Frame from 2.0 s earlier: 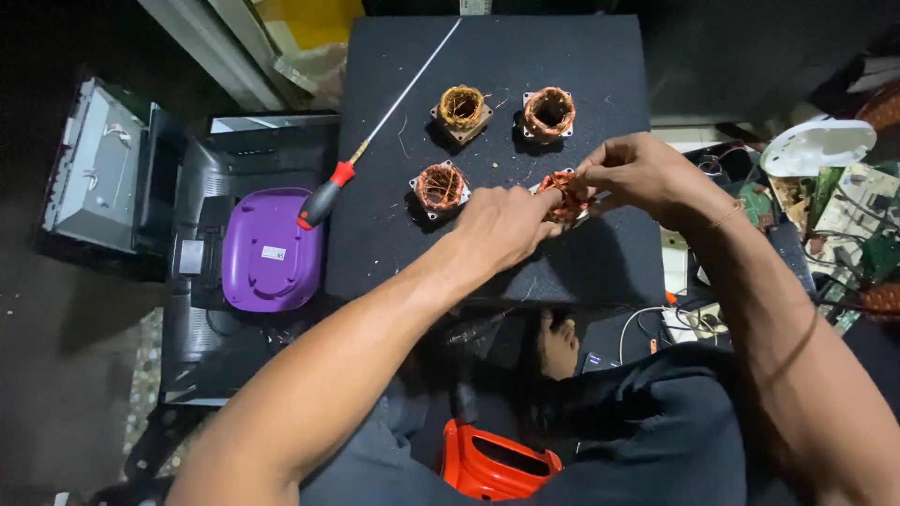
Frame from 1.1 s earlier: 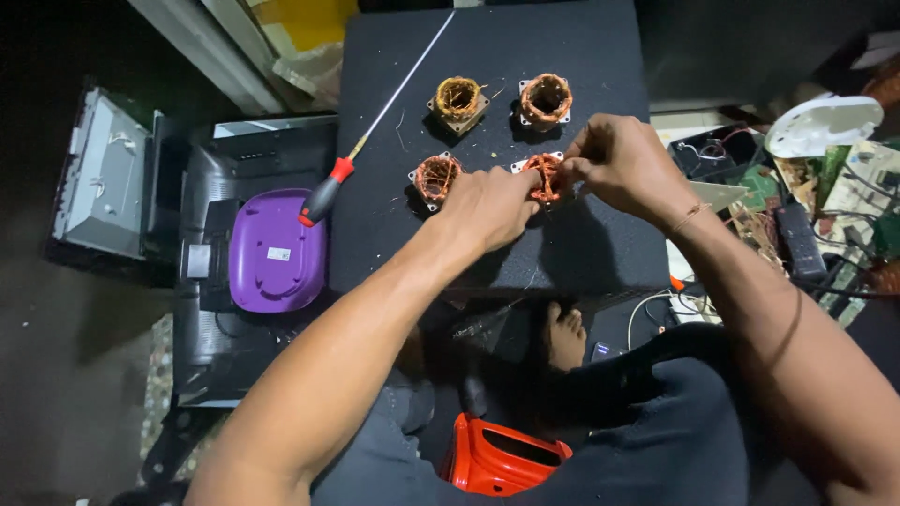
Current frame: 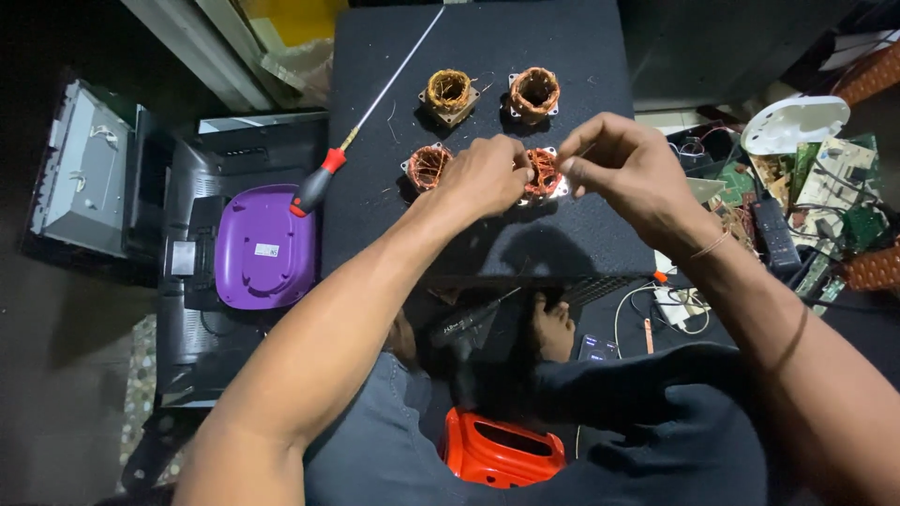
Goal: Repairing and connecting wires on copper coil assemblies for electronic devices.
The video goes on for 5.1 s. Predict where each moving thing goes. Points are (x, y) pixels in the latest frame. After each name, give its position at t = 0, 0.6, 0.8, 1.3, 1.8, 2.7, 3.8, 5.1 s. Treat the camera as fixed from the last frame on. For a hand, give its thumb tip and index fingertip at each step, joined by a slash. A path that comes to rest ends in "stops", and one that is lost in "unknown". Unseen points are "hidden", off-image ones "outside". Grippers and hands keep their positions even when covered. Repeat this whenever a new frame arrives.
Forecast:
copper coil stator with silver core: (541, 176) (546, 175) (544, 172) (540, 170) (535, 168) (533, 170) (533, 173) (520, 177)
left hand: (530, 177)/(528, 180) (557, 182)/(527, 192) (536, 191)/(533, 203) (526, 192)/(532, 188) (519, 186)/(525, 189) (464, 215)/(471, 210) (511, 191)/(502, 192) (423, 219)/(420, 235)
right hand: (561, 168)/(555, 151) (502, 285)/(489, 280) (492, 330)/(472, 333) (566, 174)/(568, 168) (537, 158)/(549, 143) (562, 144)/(562, 149) (539, 209)/(518, 140) (510, 198)/(517, 158)

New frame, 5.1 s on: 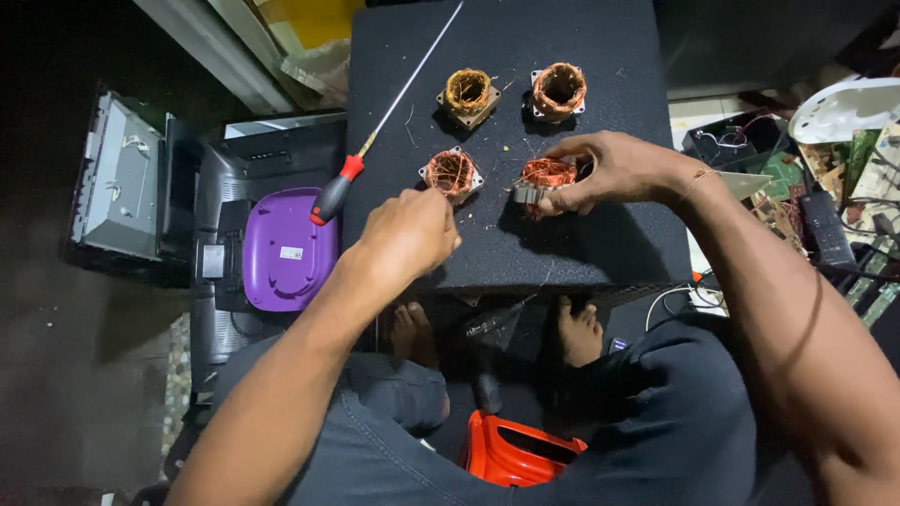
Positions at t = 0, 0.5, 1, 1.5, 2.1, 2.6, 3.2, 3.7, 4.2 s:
left hand: (444, 231)/(441, 248) (492, 170)/(494, 165) (496, 161)/(499, 157) (505, 181)/(513, 181) (488, 176)/(492, 177) (477, 168)/(483, 170) (493, 176)/(504, 177) (492, 181)/(498, 184) (505, 184)/(506, 183)

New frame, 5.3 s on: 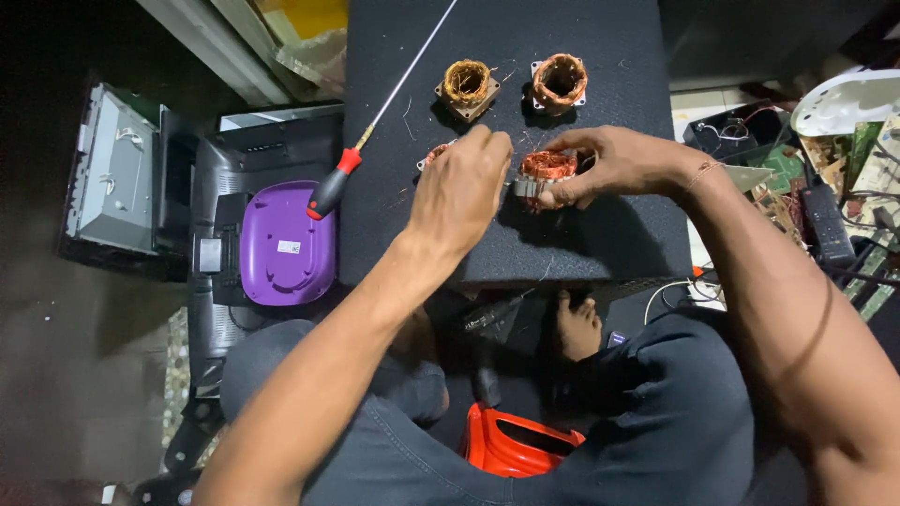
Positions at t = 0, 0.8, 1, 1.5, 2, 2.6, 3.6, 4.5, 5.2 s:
copper coil stator with silver core: (546, 177) (550, 179) (553, 179) (546, 180) (550, 183) (555, 200) stops
left hand: (498, 162)/(500, 164) (506, 164)/(503, 178) (512, 165)/(514, 179) (519, 170)/(523, 164) (524, 188)/(531, 174) (533, 215)/(541, 202) (541, 222)/(529, 218) (552, 230)/(526, 228) (551, 229)/(540, 230)
right hand: (537, 204)/(542, 157) (543, 203)/(546, 155) (537, 205)/(543, 158) (539, 203)/(545, 155) (539, 212)/(546, 159) (569, 244)/(586, 192) (643, 226)/(643, 217) (688, 244)/(692, 194) (586, 244)/(588, 247)

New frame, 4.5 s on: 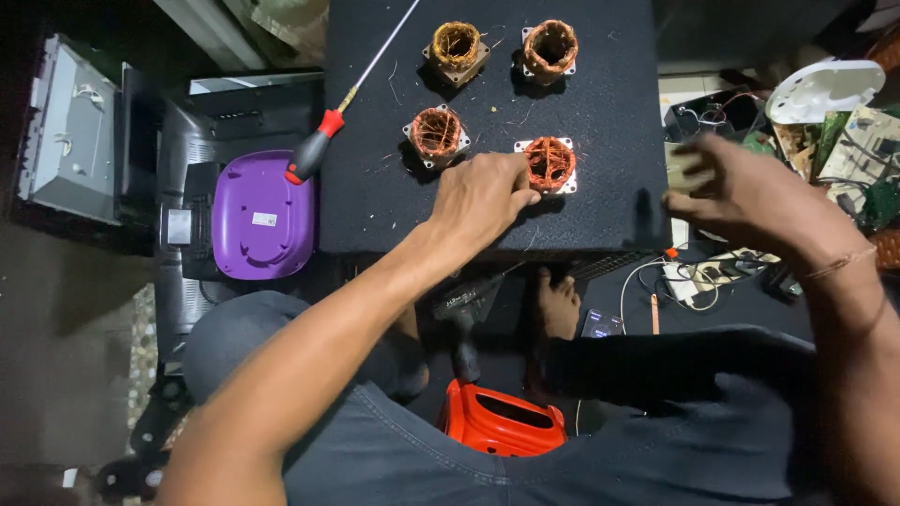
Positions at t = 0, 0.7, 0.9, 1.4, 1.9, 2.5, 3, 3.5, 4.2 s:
left hand: (539, 196)/(513, 194) (538, 195)/(527, 195) (542, 195)/(533, 163) (533, 194)/(537, 177) (540, 173)/(541, 171) (538, 172)/(539, 173) (552, 177)/(550, 174) (551, 180)/(551, 190) (546, 188)/(538, 194)
right hand: (672, 211)/(676, 163) (573, 209)/(575, 213) (580, 215)/(570, 220) (560, 189)/(562, 200) (558, 150)/(555, 136) (561, 171)/(556, 166) (566, 169)/(552, 159) (557, 170)/(550, 161) (554, 184)/(554, 176)

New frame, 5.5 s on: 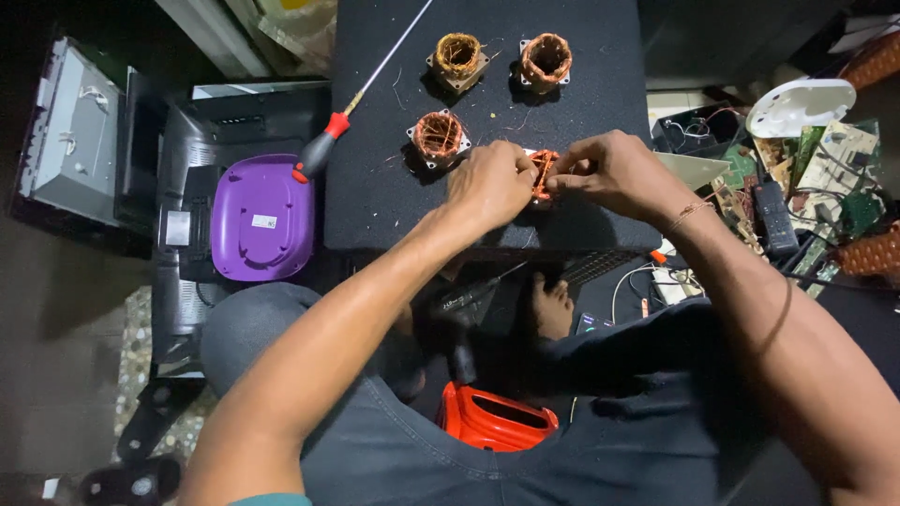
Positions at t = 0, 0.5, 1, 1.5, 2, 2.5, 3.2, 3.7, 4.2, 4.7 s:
left hand: (533, 177)/(537, 183) (531, 180)/(539, 178) (532, 179)/(541, 181) (529, 178)/(539, 181) (530, 181)/(540, 185) (530, 181)/(541, 187) (536, 183)/(546, 181) (542, 176)/(541, 184) (536, 183)/(530, 190) (554, 150)/(554, 165)
right hand: (549, 183)/(552, 179) (547, 184)/(553, 179) (542, 180)/(554, 179) (546, 184)/(551, 176) (537, 188)/(554, 186) (540, 183)/(554, 180) (546, 191)/(546, 184) (549, 229)/(523, 200) (541, 249)/(528, 228) (570, 188)/(561, 163)

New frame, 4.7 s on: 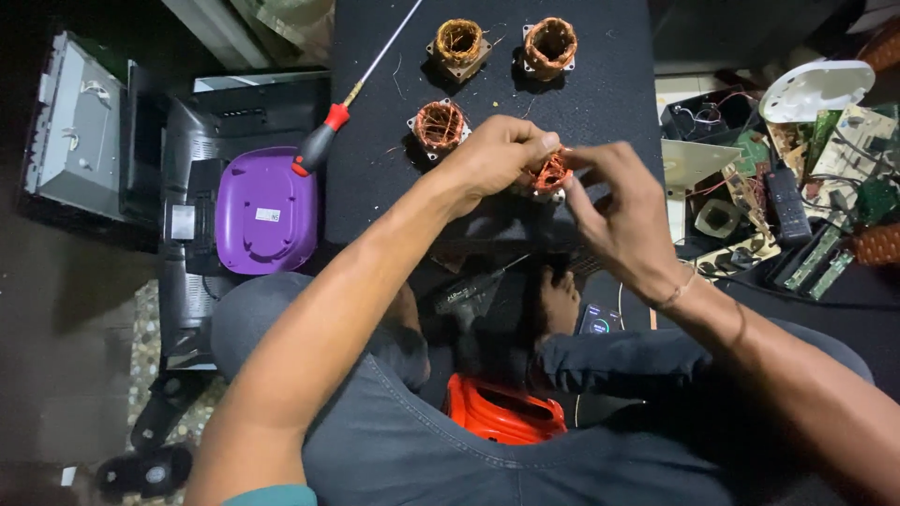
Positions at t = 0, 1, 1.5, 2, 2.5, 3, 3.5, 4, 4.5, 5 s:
left hand: (557, 138)/(558, 153) (551, 134)/(552, 129) (546, 116)/(541, 138) (526, 151)/(531, 142) (533, 151)/(537, 134) (524, 148)/(520, 138) (521, 151)/(518, 136) (524, 157)/(524, 142) (528, 161)/(526, 155) (533, 167)/(527, 174)
right hand: (574, 177)/(564, 151) (596, 106)/(600, 102) (557, 91)/(561, 95) (557, 121)/(557, 113) (557, 128)/(547, 124) (554, 127)/(546, 125) (552, 131)/(545, 133) (552, 134)/(542, 132) (557, 138)/(547, 133) (551, 149)/(548, 144)

